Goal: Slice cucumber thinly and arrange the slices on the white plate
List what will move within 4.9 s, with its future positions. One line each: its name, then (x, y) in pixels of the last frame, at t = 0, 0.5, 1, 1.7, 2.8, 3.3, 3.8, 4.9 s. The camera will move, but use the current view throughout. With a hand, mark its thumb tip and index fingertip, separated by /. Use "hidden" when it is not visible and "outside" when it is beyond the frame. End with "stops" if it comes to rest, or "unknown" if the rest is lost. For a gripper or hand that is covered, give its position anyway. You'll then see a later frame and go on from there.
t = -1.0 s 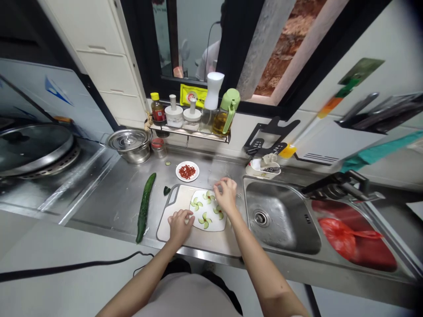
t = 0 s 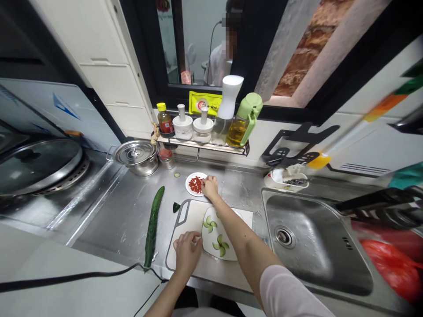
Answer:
small red chili piece: hidden (204, 186) (215, 193) (217, 226) (209, 226) stops
left hand: (199, 239)/(200, 237) (201, 239)/(202, 236) (207, 240)/(208, 238) (206, 220)/(206, 219) (205, 223)/(205, 221) (207, 224)/(206, 223) (207, 223)/(205, 222) (203, 227)/(202, 225)
right hand: (203, 184)/(201, 185) (205, 184)/(204, 186) (217, 191)/(216, 192) (220, 225)/(218, 226) (211, 224)/(211, 226) (211, 224)/(211, 226) (214, 225)/(214, 227) (231, 221)/(230, 223)

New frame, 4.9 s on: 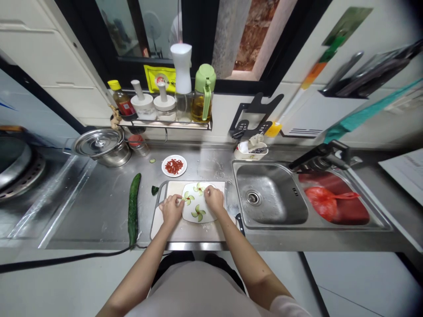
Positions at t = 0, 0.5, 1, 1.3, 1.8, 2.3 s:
left hand: (182, 200)/(181, 199) (183, 203)/(182, 201) (179, 205)/(177, 201) (179, 208)/(178, 205) (183, 211)/(182, 207) (186, 214)/(181, 207)
right hand: (207, 191)/(206, 192) (204, 191)/(203, 193) (216, 189)/(215, 190) (221, 206)/(221, 207) (218, 209)/(218, 208) (215, 209)/(215, 204)

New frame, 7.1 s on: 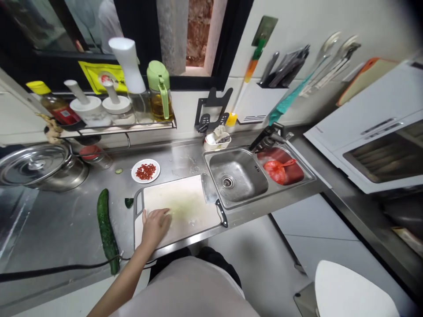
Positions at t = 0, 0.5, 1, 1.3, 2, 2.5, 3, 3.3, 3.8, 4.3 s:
empty white square plate: hidden hidden (235, 184) (203, 173) (185, 164) (181, 166) stops
left hand: (168, 215)/(170, 211) (193, 212)/(194, 208) (194, 206)/(195, 202) (188, 184)/(189, 184) (175, 175)/(174, 176) (168, 179)/(169, 179) (168, 179)/(168, 179) (168, 178)/(167, 178) (169, 176)/(165, 173) (132, 199)/(128, 195)

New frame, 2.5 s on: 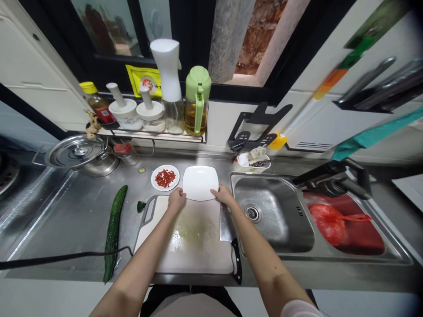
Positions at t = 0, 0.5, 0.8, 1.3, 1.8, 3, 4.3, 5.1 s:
black-handled kitchen knife: (231, 240) (231, 240) (231, 240) (231, 240) (231, 240) (222, 233) (182, 239) (180, 237)
small cucumber end piece: (141, 206) (141, 206) (141, 206) (141, 206) (141, 204) (172, 225) (176, 228) (175, 228)
left hand: (183, 194)/(184, 194) (183, 193)/(183, 193) (184, 193)/(183, 192) (185, 191)/(182, 186) (142, 206)/(140, 200) (168, 232)/(170, 225) (173, 235)/(176, 231) (173, 234)/(176, 232)
right hand: (211, 190)/(214, 190) (210, 191)/(214, 190) (210, 191)/(215, 190) (211, 188)/(219, 186) (229, 235)/(235, 230) (223, 245)/(223, 241) (193, 255)/(190, 250) (194, 256)/(190, 252)

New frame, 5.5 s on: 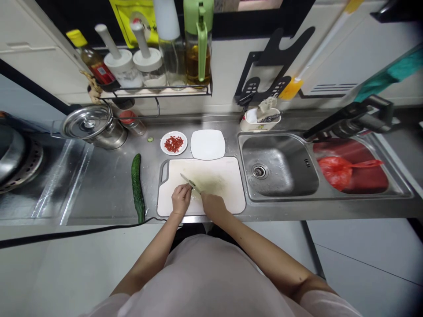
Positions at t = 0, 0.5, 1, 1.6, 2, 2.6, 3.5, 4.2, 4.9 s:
black-handled kitchen knife: (196, 188) (194, 186) (193, 184) (192, 183) (192, 183) (191, 183) (214, 189) (215, 191) (222, 186)
thin round cucumber slice: hidden hidden hidden hidden hidden hidden (209, 183) (210, 184) (176, 165)
left hand: (189, 188)/(192, 187) (189, 188)/(192, 187) (189, 188)/(192, 187) (188, 188)/(192, 186) (188, 188)/(192, 186) (188, 188)/(191, 185) (202, 191)/(201, 179) (208, 181)/(209, 181) (173, 165)/(175, 164)
right hand: (207, 199)/(204, 197) (205, 196)/(203, 197) (204, 196)/(202, 195) (203, 193)/(201, 194) (203, 192)/(200, 193) (202, 191)/(199, 191) (220, 198)/(220, 192) (221, 200)/(220, 190) (229, 193)/(229, 189)

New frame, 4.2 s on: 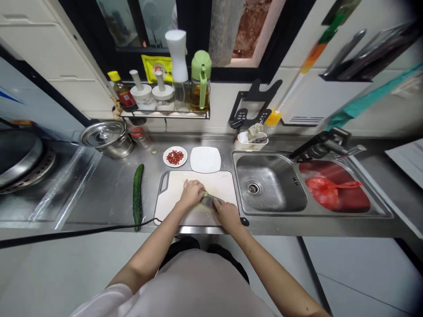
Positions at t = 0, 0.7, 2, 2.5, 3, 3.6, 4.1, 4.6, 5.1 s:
black-handled kitchen knife: (210, 201) (217, 196) (198, 198) (196, 200) (193, 200) (193, 199) (191, 197) stops
thin round cucumber slice: (206, 194) (175, 176) stops
left hand: (204, 191)/(205, 191) (172, 175)/(174, 174) (185, 196)/(187, 192) (186, 197)/(188, 193) stops
right hand: (215, 209)/(214, 200) (222, 203)/(223, 200) (206, 205)/(206, 205) (202, 207)/(203, 207) (202, 209)/(202, 208) (203, 210)/(202, 209) (201, 207)/(199, 206) (200, 207)/(197, 206) (198, 204)/(196, 205)

